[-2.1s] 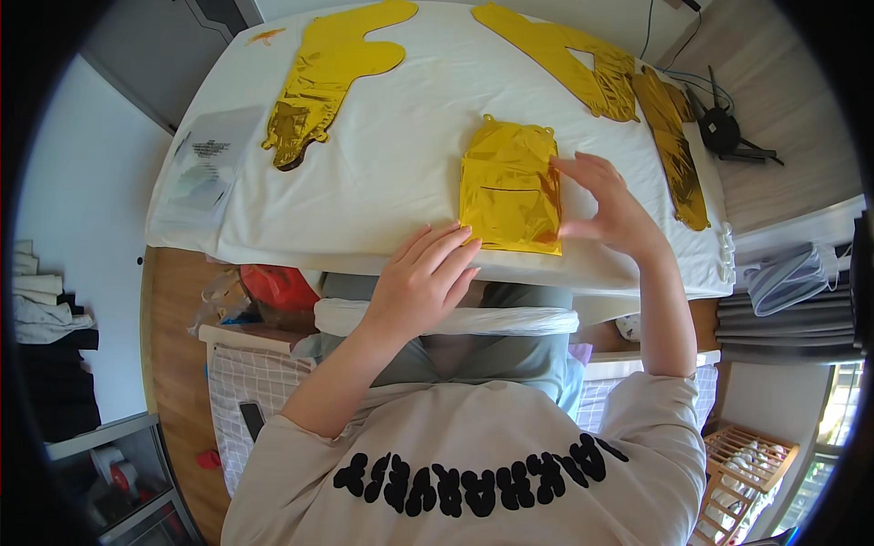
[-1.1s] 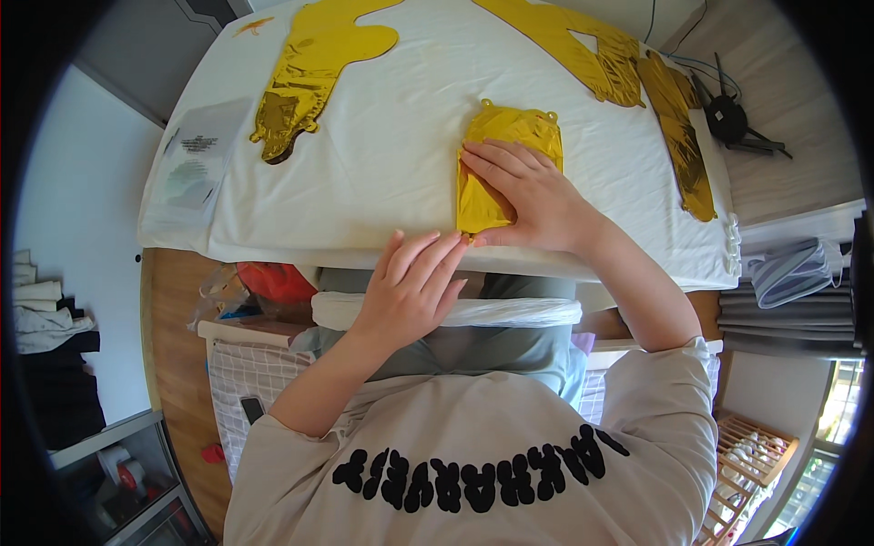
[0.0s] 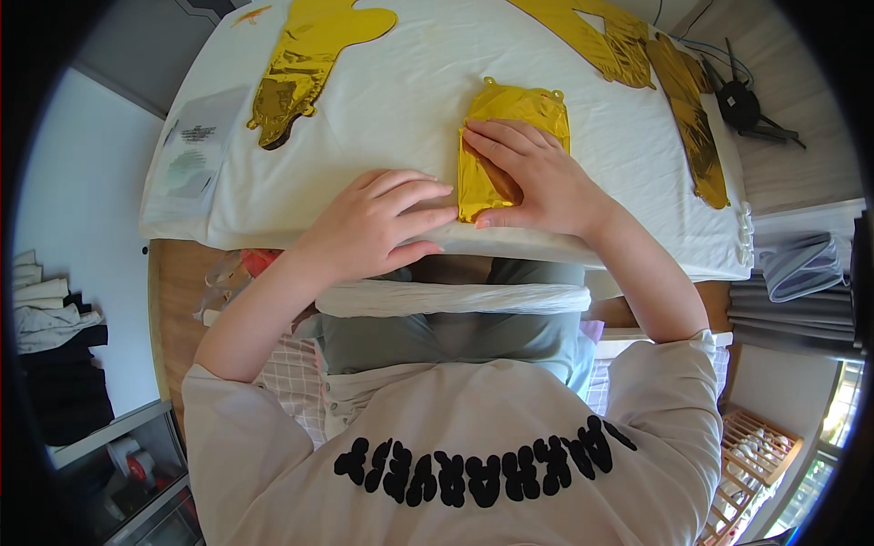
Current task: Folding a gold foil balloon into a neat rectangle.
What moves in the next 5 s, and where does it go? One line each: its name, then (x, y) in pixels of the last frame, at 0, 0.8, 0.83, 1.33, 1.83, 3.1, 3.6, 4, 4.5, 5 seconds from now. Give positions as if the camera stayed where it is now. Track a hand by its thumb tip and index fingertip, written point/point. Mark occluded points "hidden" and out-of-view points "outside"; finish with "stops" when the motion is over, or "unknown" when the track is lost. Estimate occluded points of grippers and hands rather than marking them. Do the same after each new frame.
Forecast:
left hand: (429, 245)/(450, 211) (404, 249)/(452, 222) (405, 251)/(453, 222) (418, 267)/(454, 228) (431, 215)/(448, 171) (434, 193)/(446, 164) (440, 174)/(446, 154) (443, 169)/(451, 153) (459, 268)/(488, 190) (451, 265)/(473, 196)

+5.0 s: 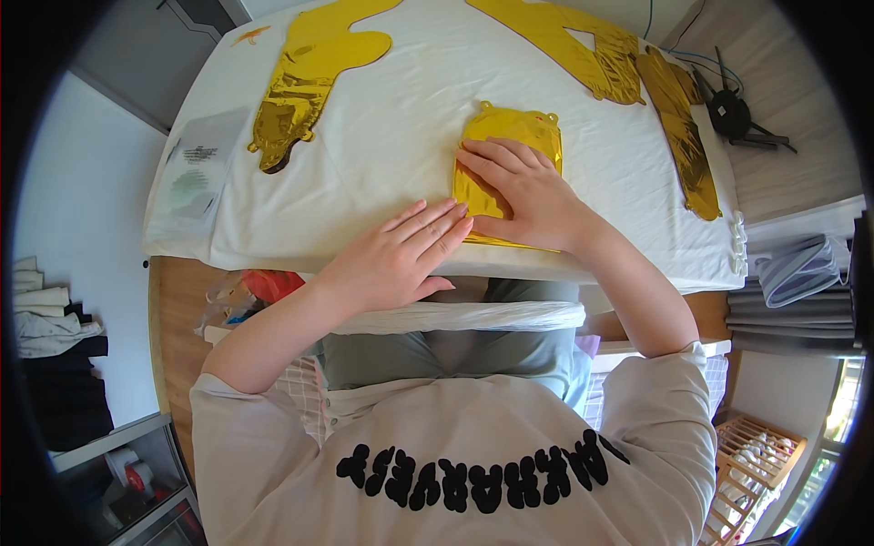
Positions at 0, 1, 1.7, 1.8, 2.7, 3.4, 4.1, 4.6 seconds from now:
folded gold foil balloon: (508, 177) (514, 181) (512, 177) (510, 184) (487, 217) (498, 195) (498, 202) (498, 205)
left hand: (446, 286)/(465, 219) (521, 282)/(541, 220) (511, 269)/(524, 220) (506, 267)/(517, 224) (475, 152)/(473, 121) (489, 166)/(510, 119) (493, 177)/(514, 124) (494, 179)/(512, 129)
right hand: (477, 215)/(465, 150) outside outside outside (538, 164)/(516, 172) (520, 145)/(526, 133) (524, 142)/(523, 124) (540, 164)/(518, 149)

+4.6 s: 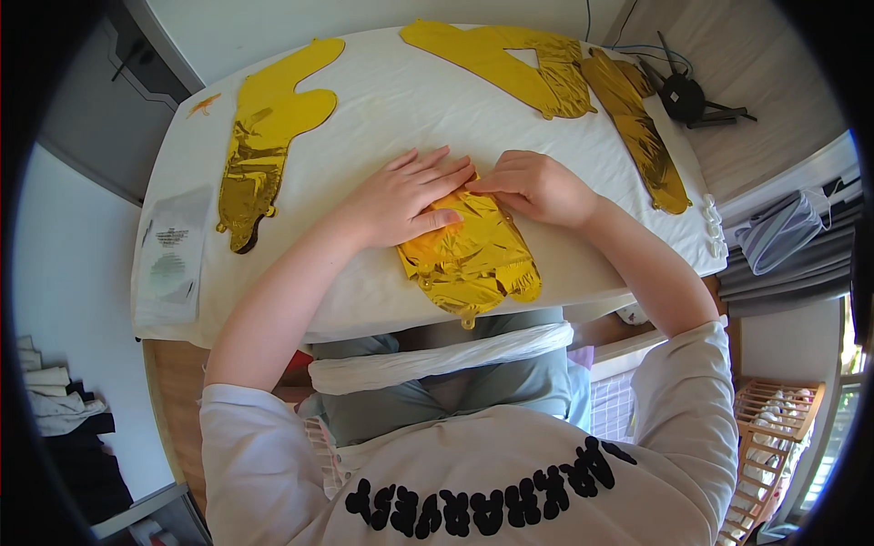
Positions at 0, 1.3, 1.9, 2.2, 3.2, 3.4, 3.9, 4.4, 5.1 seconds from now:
left hand: (457, 222)/(467, 168) (459, 227)/(451, 178) (458, 228)/(448, 180) (459, 229)/(448, 180) (462, 230)/(461, 166) (458, 232)/(465, 168) (458, 239)/(464, 171) (458, 252)/(465, 171) (464, 231)/(463, 169)
right hand: (500, 198)/(476, 188) (486, 180)/(474, 166) (488, 190)/(470, 175) (495, 190)/(470, 177) (498, 205)/(480, 190) (499, 208)/(480, 191) (502, 209)/(485, 194) (502, 213)/(485, 199) (504, 217)/(484, 201)

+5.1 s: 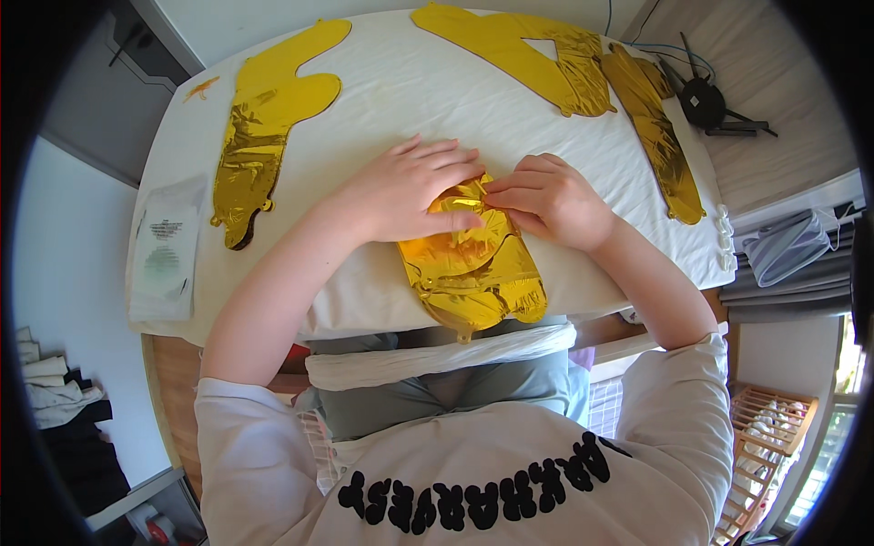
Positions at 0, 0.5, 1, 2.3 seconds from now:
left hand: (472, 231)/(474, 164) (474, 218)/(477, 159) (477, 222)/(474, 149) (477, 221)/(473, 144)
right hand: (515, 218)/(495, 201) (514, 220)/(495, 202) (504, 183)/(491, 166) (500, 179)/(488, 164)

